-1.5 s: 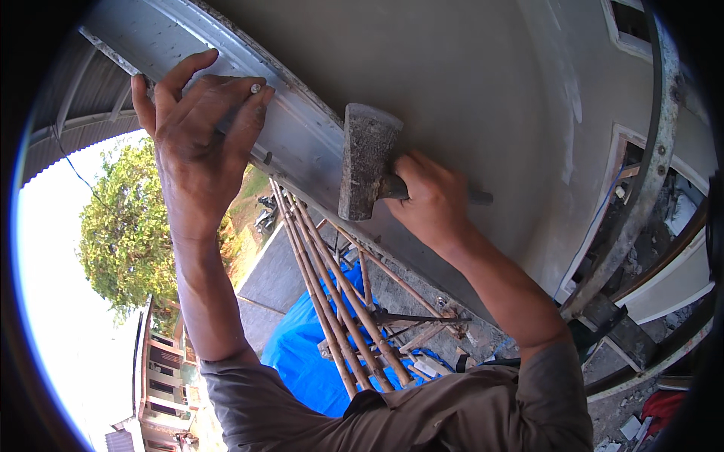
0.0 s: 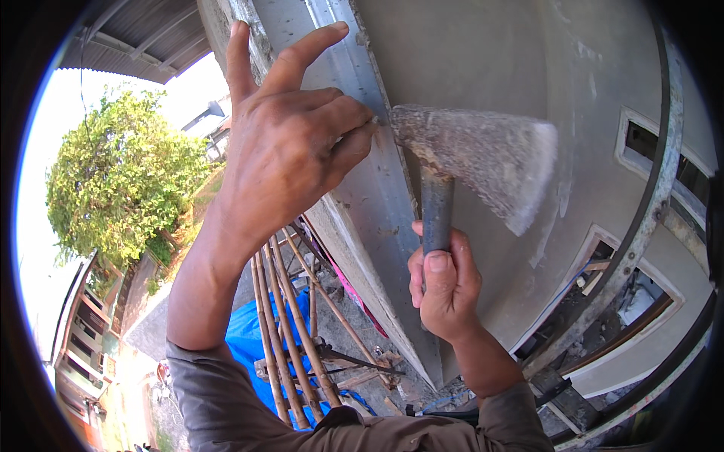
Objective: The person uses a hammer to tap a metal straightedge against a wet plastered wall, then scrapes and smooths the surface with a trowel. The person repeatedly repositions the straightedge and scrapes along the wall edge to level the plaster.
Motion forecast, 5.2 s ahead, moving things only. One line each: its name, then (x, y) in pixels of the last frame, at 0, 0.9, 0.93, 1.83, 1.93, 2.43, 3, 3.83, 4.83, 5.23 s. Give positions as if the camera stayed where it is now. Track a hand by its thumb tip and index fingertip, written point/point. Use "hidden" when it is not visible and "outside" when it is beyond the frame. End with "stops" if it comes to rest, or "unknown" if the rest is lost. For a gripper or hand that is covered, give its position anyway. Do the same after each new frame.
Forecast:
hatchet-style hammer with dark handle: (455, 164) (646, 254) (648, 309) (424, 168) (500, 182) (509, 169) (463, 160) (482, 165) (529, 132) (475, 162)
long metal straightedge: (360, 158) (362, 179) (366, 178) (369, 191) (365, 189) (374, 192) (381, 185) (424, 146) (407, 275) (402, 148)
steel nail: (376, 120) (369, 123) (373, 121) (371, 123) (368, 126) (373, 123) (376, 124) (344, 128) stops
left hand: (358, 126)/(361, 116) (356, 125)/(354, 119) (356, 124)/(354, 118) (366, 122)/(362, 117) (364, 123)/(360, 119) (363, 126)/(343, 134) (369, 123)/(360, 122) (400, 221)/(289, 171) (390, 235)/(342, 191) (396, 235)/(342, 198)
right hand: (437, 254)/(418, 226) (516, 278)/(491, 265) (509, 275)/(484, 263) (424, 243)/(429, 249) (448, 251)/(444, 254) (468, 251)/(449, 244) (410, 211)/(429, 200) (430, 177)/(440, 196) (419, 173)/(426, 184) (422, 176)/(429, 177)

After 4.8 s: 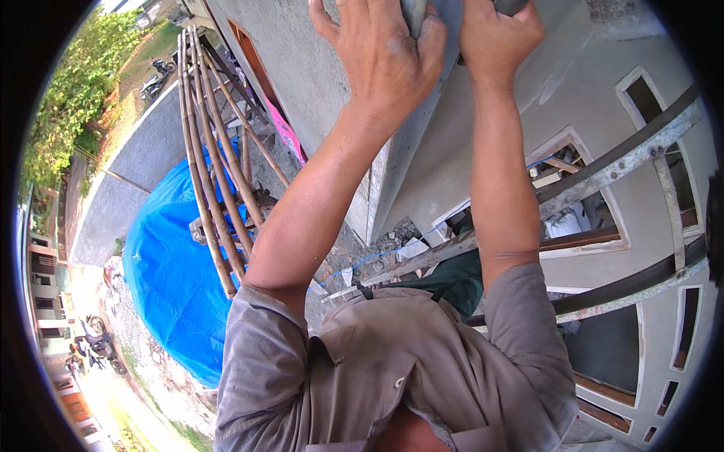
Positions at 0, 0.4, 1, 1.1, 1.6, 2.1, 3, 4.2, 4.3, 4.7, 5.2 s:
hatchet-style hammer with dark handle: (600, 14) (526, 5) outside outside outside (496, 1) hidden outside outside outside outside
long metal straightedge: (424, 79) outside outside outside outside outside (431, 89) outside outside outside outside
left hand: (415, 29)/outside (419, 34)/outside (393, 36)/outside (394, 36)/outside (406, 36)/outside (404, 36)/outside (405, 14)/outside (406, 39)/outside (407, 37)/outside (400, 34)/outside (400, 22)/outside
right hand: outside outside outside outside/(448, 0) outside/(459, 3) outside/(460, 8) outside outside/(457, 9) outside/(463, 3) outside/(451, 6) outside/(453, 1)

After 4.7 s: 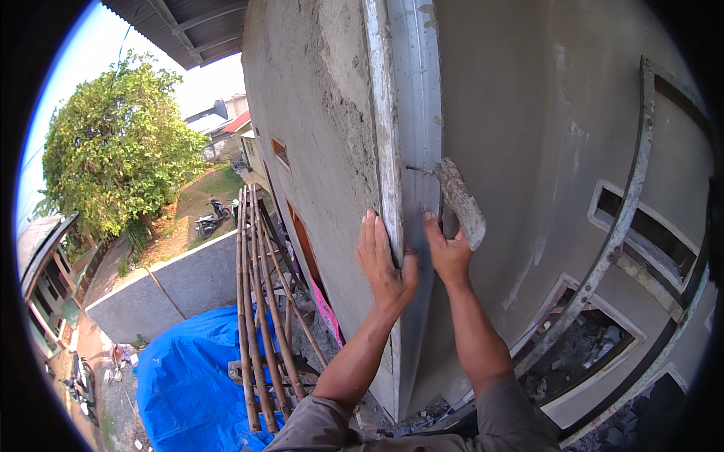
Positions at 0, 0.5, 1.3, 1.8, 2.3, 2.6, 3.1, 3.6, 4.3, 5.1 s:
hatchet-style hammer with dark handle: (458, 205) (460, 201) (497, 288) (478, 283) (470, 286) (464, 283) (463, 275) (462, 273) (450, 287) (450, 289)
long metal straightedge: (412, 186) (412, 196) (415, 310) (411, 323) (418, 294) (412, 310) (410, 318) (410, 317) (415, 205) (417, 203)
left hand: (403, 251)/(377, 218) (401, 246)/(376, 213) (399, 235)/(377, 203) (407, 243)/(395, 206) (400, 237)/(391, 201) (405, 237)/(389, 196) (407, 234)/(378, 202) (405, 235)/(375, 202) (405, 248)/(376, 212) (405, 250)/(377, 214)
right hand: (431, 215)/(434, 224) (427, 210)/(434, 222) (433, 299)/(443, 294) (424, 303)/(430, 306) (419, 305)/(425, 305) stops

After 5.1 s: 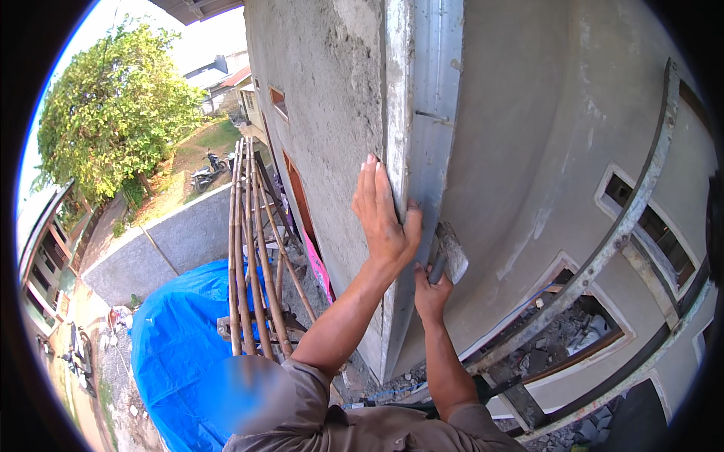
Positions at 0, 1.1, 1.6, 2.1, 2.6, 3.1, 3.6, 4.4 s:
long metal straightedge: (421, 158) (423, 159) (418, 160) (424, 193) (412, 261) (410, 264) (410, 262) (409, 142)
left hand: (405, 206)/(378, 163) (407, 209)/(380, 166) (403, 204)/(377, 164) (404, 198)/(381, 156) (395, 191)/(381, 149) (397, 192)/(381, 148) (395, 191)/(379, 146) (401, 203)/(378, 166)

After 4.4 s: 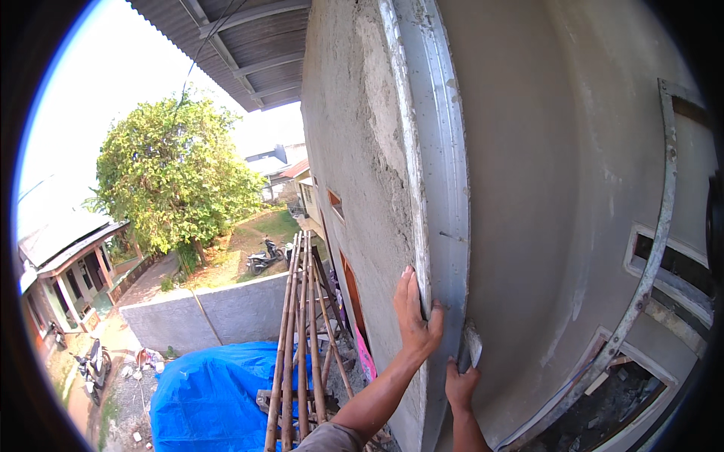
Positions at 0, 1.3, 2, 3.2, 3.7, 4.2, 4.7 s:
hatchet-style hammer with dark handle: (469, 346) (453, 351) (458, 351) (452, 264) (532, 275) (468, 271) (548, 275)
long metal straightedge: (443, 249) (426, 250) (427, 254) (422, 233) (437, 257) (428, 254) (432, 255)
left hand: (434, 302)/(414, 272) (455, 327)/(450, 317) (414, 318)/(422, 310) (417, 319)/(418, 314) (420, 324)/(422, 310) (415, 328)/(418, 311) (415, 329)/(419, 312)
right hand: (450, 362)/(455, 357) (443, 363)/(448, 361) (446, 361)/(450, 364) (453, 333)/(446, 340) (487, 332)/(462, 336) (463, 330)/(457, 340) (499, 340)/(478, 342)

